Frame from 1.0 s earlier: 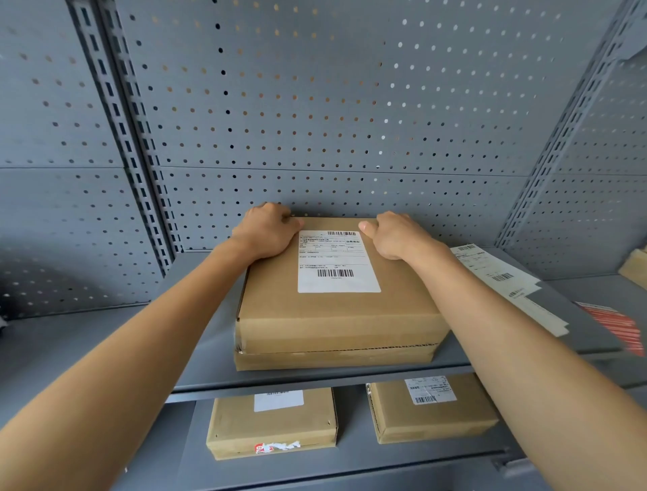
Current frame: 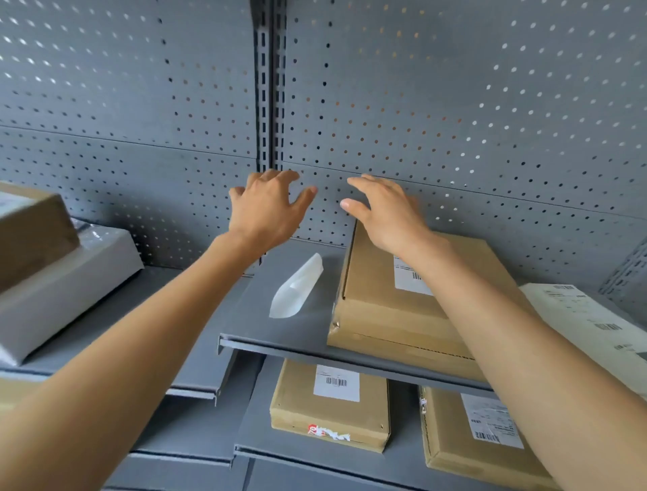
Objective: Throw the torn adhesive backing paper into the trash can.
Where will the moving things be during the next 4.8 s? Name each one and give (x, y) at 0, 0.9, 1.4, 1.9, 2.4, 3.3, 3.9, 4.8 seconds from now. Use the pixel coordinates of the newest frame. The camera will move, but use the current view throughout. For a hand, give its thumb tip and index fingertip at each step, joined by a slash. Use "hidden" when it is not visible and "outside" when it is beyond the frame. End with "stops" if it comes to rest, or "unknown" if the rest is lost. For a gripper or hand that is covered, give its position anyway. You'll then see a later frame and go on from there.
curled white adhesive backing paper: (296, 288) (296, 288) (297, 292) (288, 265) (181, 240) hidden outside outside
left hand: (312, 183)/(293, 174) (272, 255)/(268, 255) (277, 275)/(276, 285) (281, 266)/(275, 273) (156, 251)/(158, 255) unknown
right hand: (344, 198)/(351, 176) (307, 270)/(297, 251) (311, 293)/(294, 273) (300, 277)/(301, 267) (219, 246)/(211, 236) outside outside outside

